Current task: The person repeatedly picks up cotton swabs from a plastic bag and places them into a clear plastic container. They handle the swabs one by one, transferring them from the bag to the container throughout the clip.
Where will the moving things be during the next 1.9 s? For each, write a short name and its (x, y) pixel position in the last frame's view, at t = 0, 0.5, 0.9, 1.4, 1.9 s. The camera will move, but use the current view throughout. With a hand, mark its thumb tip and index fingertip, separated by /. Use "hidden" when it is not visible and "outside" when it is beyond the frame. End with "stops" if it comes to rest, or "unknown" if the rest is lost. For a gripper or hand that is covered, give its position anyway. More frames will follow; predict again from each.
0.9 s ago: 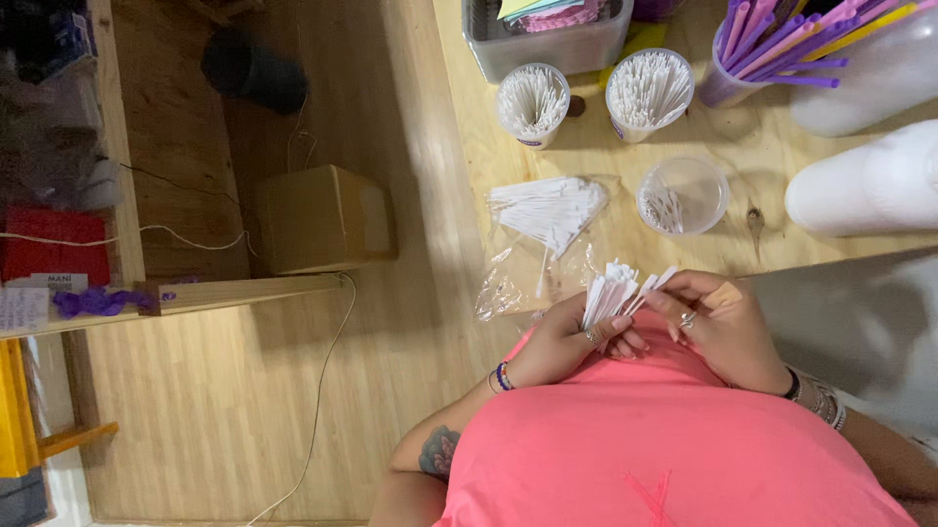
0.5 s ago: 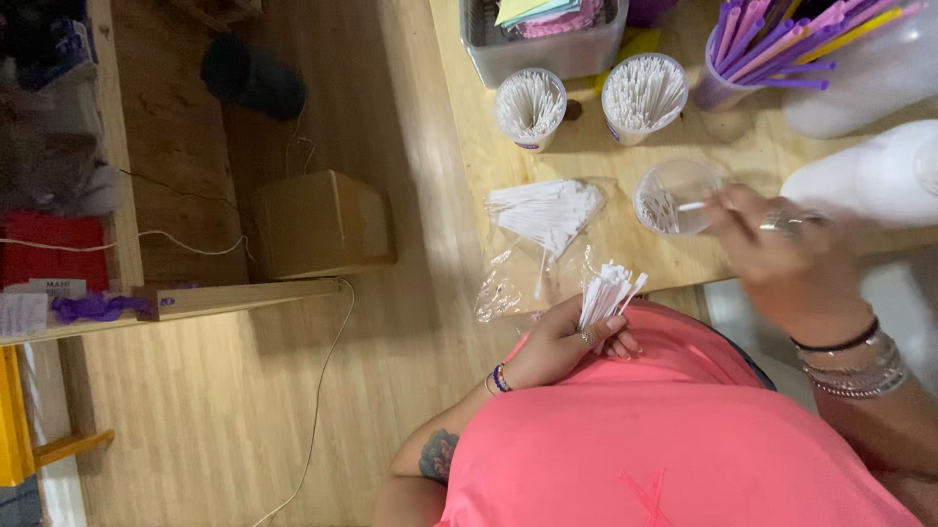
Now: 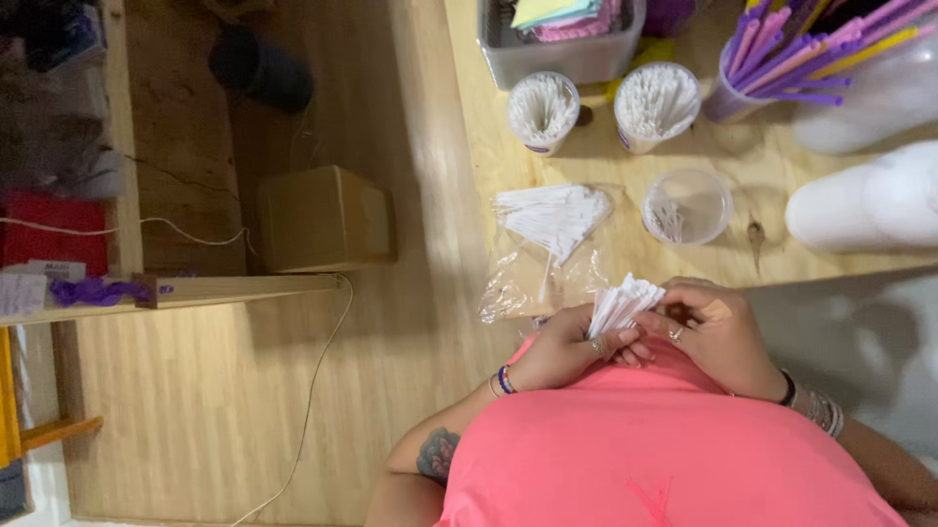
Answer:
bunch of white swabs: (621, 307) (610, 303) (596, 312) (585, 292) (625, 291)
single white swab: hidden (666, 281) (644, 260) (677, 243) hidden
left hand: (633, 333)/(644, 336) (622, 323)/(635, 329) (605, 339)/(623, 350) (607, 315)/(610, 336) (644, 310)/(644, 347)
right hand: (641, 316)/(650, 318) (633, 311)/(628, 320) (644, 303)/(634, 293) (664, 281)/(655, 285) (638, 301)/(639, 307)

